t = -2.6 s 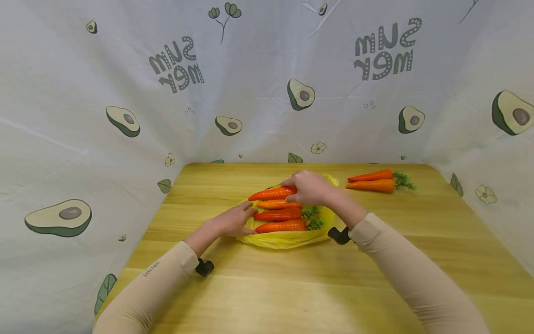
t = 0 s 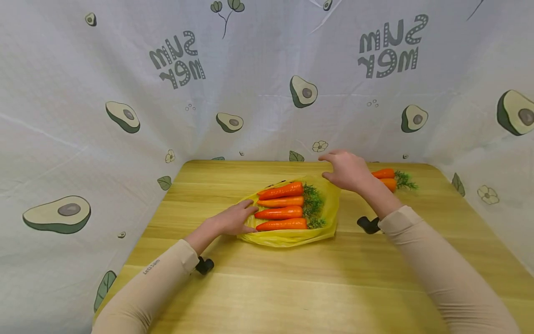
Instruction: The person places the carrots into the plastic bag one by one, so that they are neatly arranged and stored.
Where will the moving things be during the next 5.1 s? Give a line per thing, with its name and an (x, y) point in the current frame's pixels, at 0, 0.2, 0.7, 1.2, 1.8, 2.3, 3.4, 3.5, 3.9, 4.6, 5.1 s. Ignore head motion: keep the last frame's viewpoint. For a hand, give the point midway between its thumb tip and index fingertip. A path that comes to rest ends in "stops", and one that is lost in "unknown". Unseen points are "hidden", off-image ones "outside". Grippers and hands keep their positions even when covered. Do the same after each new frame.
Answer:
light orange carrot: (388, 185) (388, 185) (388, 185) (388, 185) (388, 185) (373, 184) (373, 190) (374, 190) (373, 191) (375, 184) (376, 182)
right hand: (331, 168) (340, 166) (361, 166) (376, 172) (384, 178) (393, 185) (393, 190) (393, 191) (395, 193) (393, 185) (389, 181)

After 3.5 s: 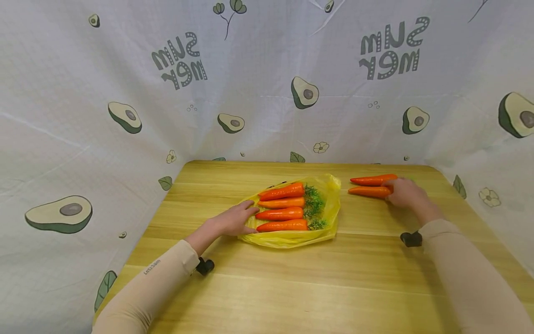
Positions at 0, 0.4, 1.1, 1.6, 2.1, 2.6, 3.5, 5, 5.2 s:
light orange carrot: (375, 191) (374, 192) (374, 184) (371, 181) (365, 172) (351, 169) (321, 167) (267, 188) (262, 191)
right hand: (394, 192) (396, 194) (394, 187) (390, 182) (384, 175) (369, 171) (341, 169) (284, 189) (279, 192)

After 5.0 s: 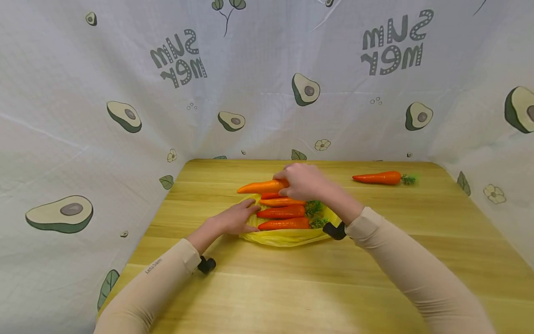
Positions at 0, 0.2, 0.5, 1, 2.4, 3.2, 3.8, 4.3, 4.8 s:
light orange carrot: (268, 186) (262, 190) (257, 195) (275, 198) (285, 201) (290, 199) stops
right hand: (285, 187) (280, 191) (274, 196) (291, 198) (303, 196) (335, 167) (362, 166) (375, 171) (383, 176)

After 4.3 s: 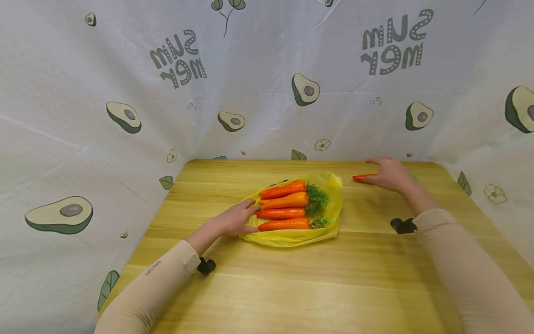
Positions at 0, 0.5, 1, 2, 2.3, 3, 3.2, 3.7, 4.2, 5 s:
red-orange carrot: (362, 178) (362, 178) (377, 177) (377, 183) (378, 183) (375, 177) (374, 175) (372, 171) (369, 167) (346, 171)
right hand: (375, 171) (384, 176) (393, 179) (400, 185) (400, 187) (397, 181) (396, 179) (395, 175) (393, 173) (370, 175)

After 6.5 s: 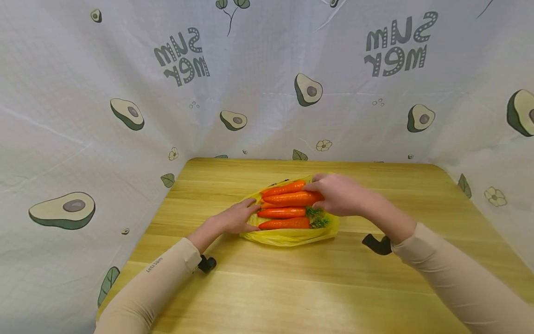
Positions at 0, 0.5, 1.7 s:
red-orange carrot: (296, 199) (289, 209) (286, 213)
right hand: (319, 202) (310, 209) (307, 214)

